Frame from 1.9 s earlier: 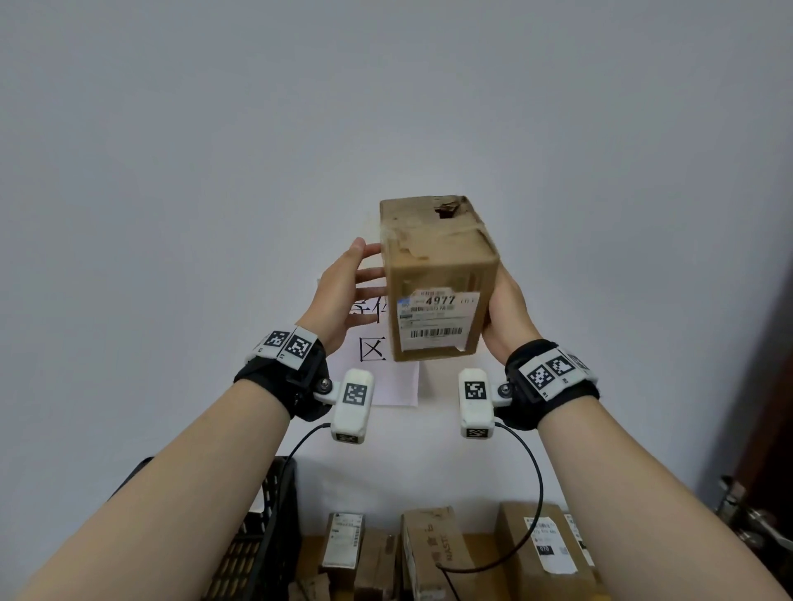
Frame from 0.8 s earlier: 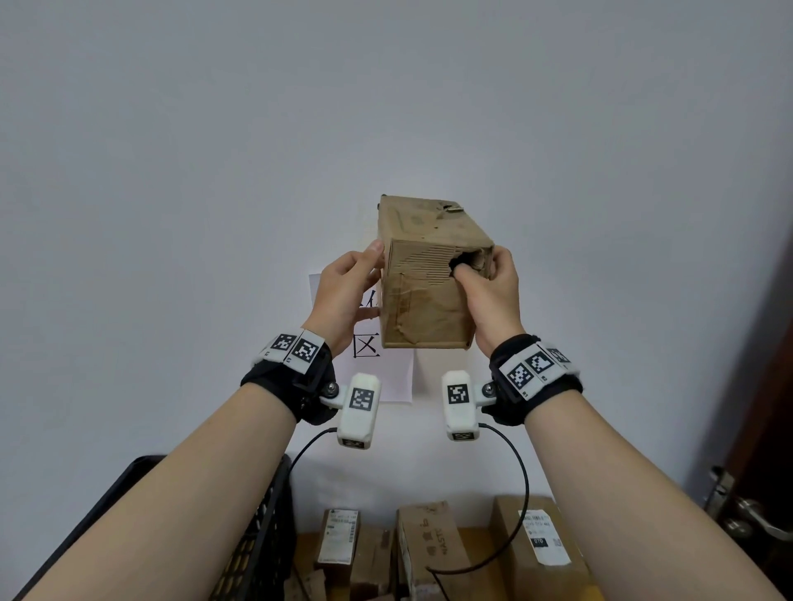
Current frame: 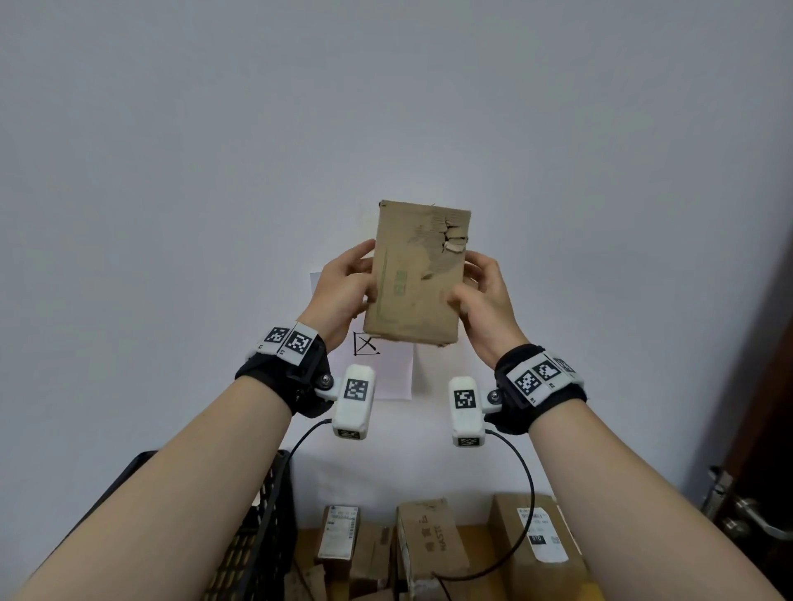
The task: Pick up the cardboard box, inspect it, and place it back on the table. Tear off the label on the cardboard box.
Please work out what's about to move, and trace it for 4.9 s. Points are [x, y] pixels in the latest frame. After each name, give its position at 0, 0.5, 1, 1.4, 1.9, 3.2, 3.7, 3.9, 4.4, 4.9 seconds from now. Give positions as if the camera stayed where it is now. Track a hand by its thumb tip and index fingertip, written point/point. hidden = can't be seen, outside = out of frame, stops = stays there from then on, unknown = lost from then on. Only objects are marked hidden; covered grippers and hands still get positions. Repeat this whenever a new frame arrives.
cardboard box with white 4977 label and torn hole: [419, 273] [419, 275] [416, 241] [416, 242] [408, 296] [429, 502] [426, 502] [427, 501] [394, 504] [358, 579]
left hand: [369, 291]/[380, 245] [347, 243]/[372, 264] [373, 282]/[368, 263] [369, 281]/[366, 262] [362, 308]/[353, 309] [406, 513]/[392, 510] [404, 516]/[389, 513] [404, 514]/[391, 514] [368, 502]/[364, 522] [335, 591]/[328, 567]
right hand: [448, 293]/[452, 259] [487, 253]/[460, 249] [458, 274]/[460, 258] [459, 277]/[467, 250] [467, 322]/[458, 320] [451, 484]/[450, 482] [428, 489]/[421, 514] [427, 490]/[423, 513] [410, 480]/[404, 459] [372, 548]/[366, 550]

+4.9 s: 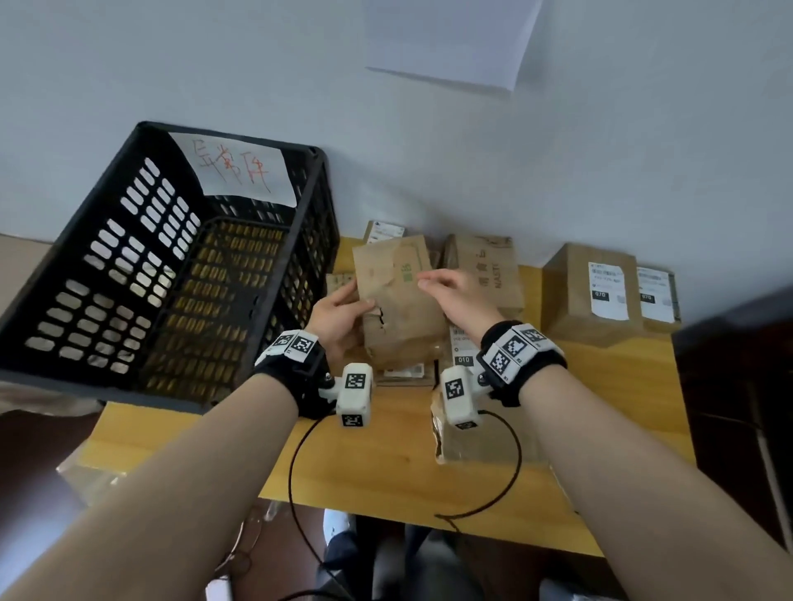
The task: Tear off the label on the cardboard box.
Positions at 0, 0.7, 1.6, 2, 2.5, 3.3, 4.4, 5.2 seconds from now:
left hand: [374, 306]/[367, 283] [388, 319]/[388, 290] [375, 302]/[377, 287] [385, 287]/[351, 275] [372, 324]/[358, 298] [373, 319]/[360, 299] [381, 305]/[368, 303] [373, 314]/[363, 304]
right hand: [419, 280]/[411, 278] [409, 290]/[418, 319] [393, 285]/[424, 265] [402, 297]/[443, 260] [406, 296]/[413, 288] [419, 312]/[419, 327] [422, 271]/[415, 281] [420, 273]/[407, 283]

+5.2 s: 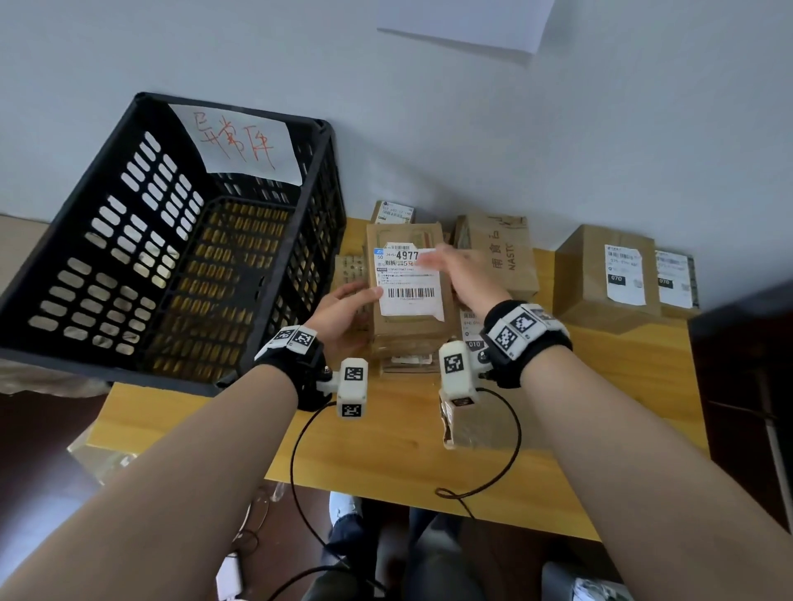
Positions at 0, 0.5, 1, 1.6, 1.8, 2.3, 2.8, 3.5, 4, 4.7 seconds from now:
cardboard box with white 4977 label and torn hole: [411, 286] [419, 272] [420, 281] [416, 281] [414, 280] [416, 282] [413, 245] [424, 278] stops
left hand: [382, 294]/[372, 285] [356, 255]/[373, 265] [389, 280]/[380, 268] [388, 280]/[378, 268] [388, 280]/[379, 268] [384, 284]/[379, 261] [350, 200]/[378, 223] [399, 274]/[387, 279] [397, 274]/[384, 273] [370, 266]/[393, 289]
right hand: [432, 251]/[418, 262] [494, 213]/[454, 237] [455, 232]/[441, 251] [421, 253]/[432, 280] [419, 252]/[435, 276] [454, 232]/[453, 255] [492, 185]/[454, 223] [442, 235]/[441, 278] [418, 270]/[415, 271] [467, 224]/[447, 263]

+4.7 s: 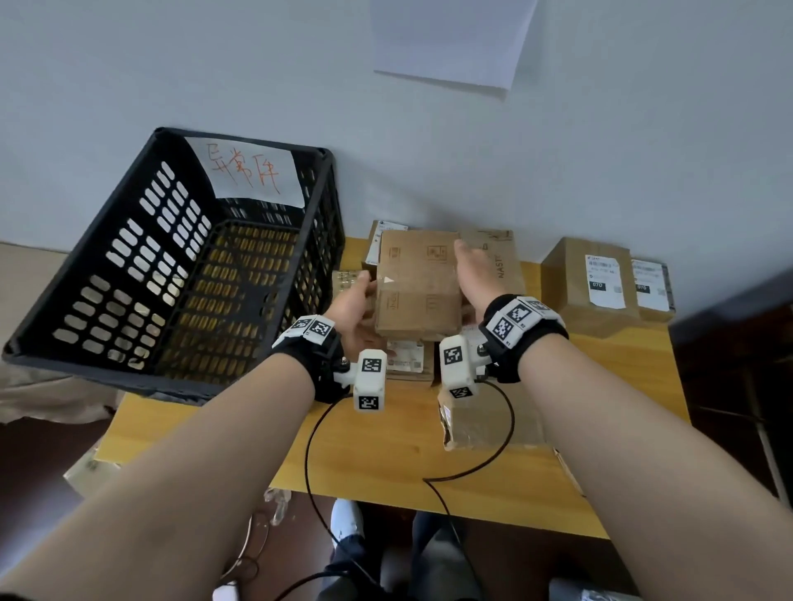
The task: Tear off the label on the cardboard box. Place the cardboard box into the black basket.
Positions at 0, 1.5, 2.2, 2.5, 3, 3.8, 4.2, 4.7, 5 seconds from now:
cardboard box with white 4977 label and torn hole: [419, 284] outside outside [101, 29] [217, 204] [274, 223] [278, 217] stops
left hand: [371, 275]/[393, 296] outside outside [31, 36]/[53, 32] [182, 190]/[188, 182] [248, 233]/[260, 223] [258, 158]/[268, 143] [435, 225]/[444, 216] [465, 258]/[460, 260]
right hand: [457, 234]/[441, 270] outside [180, 6]/outside [177, 88]/[201, 52] [231, 175]/[246, 200] [252, 190]/[279, 219] [290, 157]/[290, 167] [505, 222]/[497, 231] [527, 260]/[521, 266]

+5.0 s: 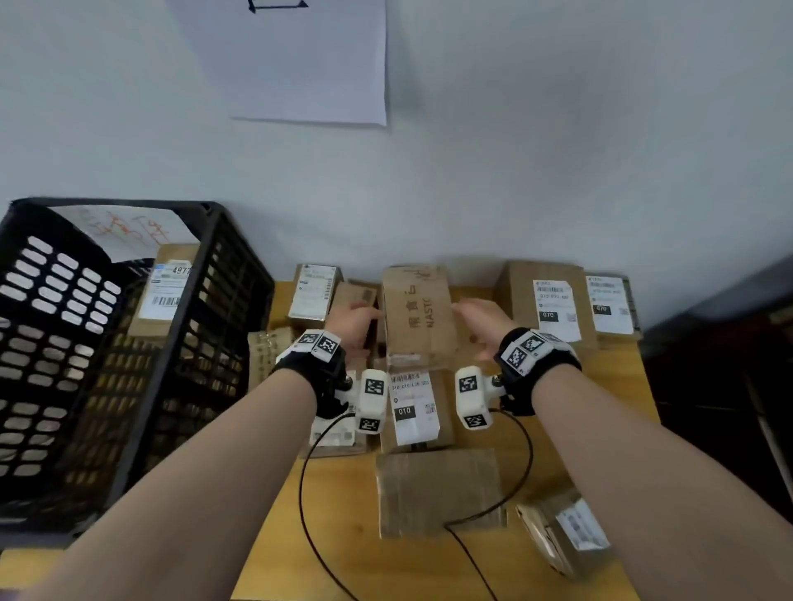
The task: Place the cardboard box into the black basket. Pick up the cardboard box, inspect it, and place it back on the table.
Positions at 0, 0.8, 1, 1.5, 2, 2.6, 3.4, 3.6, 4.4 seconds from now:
cardboard box printed with Chinese characters and NASTC: [418, 315] [411, 238] [416, 99] hidden hidden hidden hidden hidden hidden
left hand: [383, 313]/[381, 313] [376, 238]/[363, 252] [351, 105]/[333, 122] unknown
right hand: [453, 309]/[452, 312] [454, 225]/[451, 245] [488, 83]/[476, 118] unknown

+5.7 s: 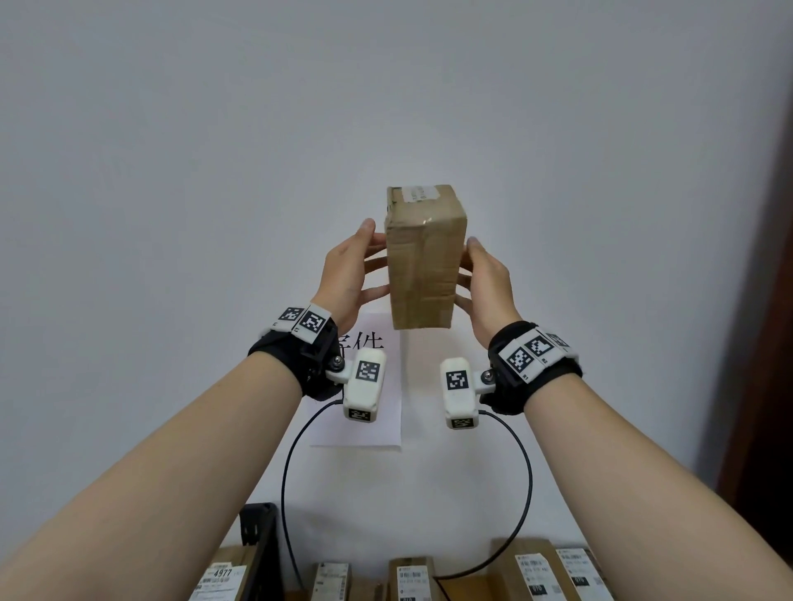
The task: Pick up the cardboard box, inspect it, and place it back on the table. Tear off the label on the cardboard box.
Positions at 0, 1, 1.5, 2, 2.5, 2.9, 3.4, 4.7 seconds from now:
cardboard box printed with Chinese characters and NASTC: [424, 255] [418, 258] [424, 273] [417, 268] [414, 258] [413, 297] [422, 370] outside
left hand: [370, 222]/[393, 241] [379, 239]/[390, 240] [387, 240]/[395, 251] [361, 229]/[389, 245] [356, 233]/[381, 249] [368, 248]/[391, 275] [409, 367]/[397, 372] outside
right hand: [469, 245]/[443, 253] [458, 239]/[449, 249] [450, 259]/[457, 247] [457, 263]/[450, 242] [465, 247]/[442, 250] [441, 277]/[435, 277] [435, 371]/[437, 353] outside

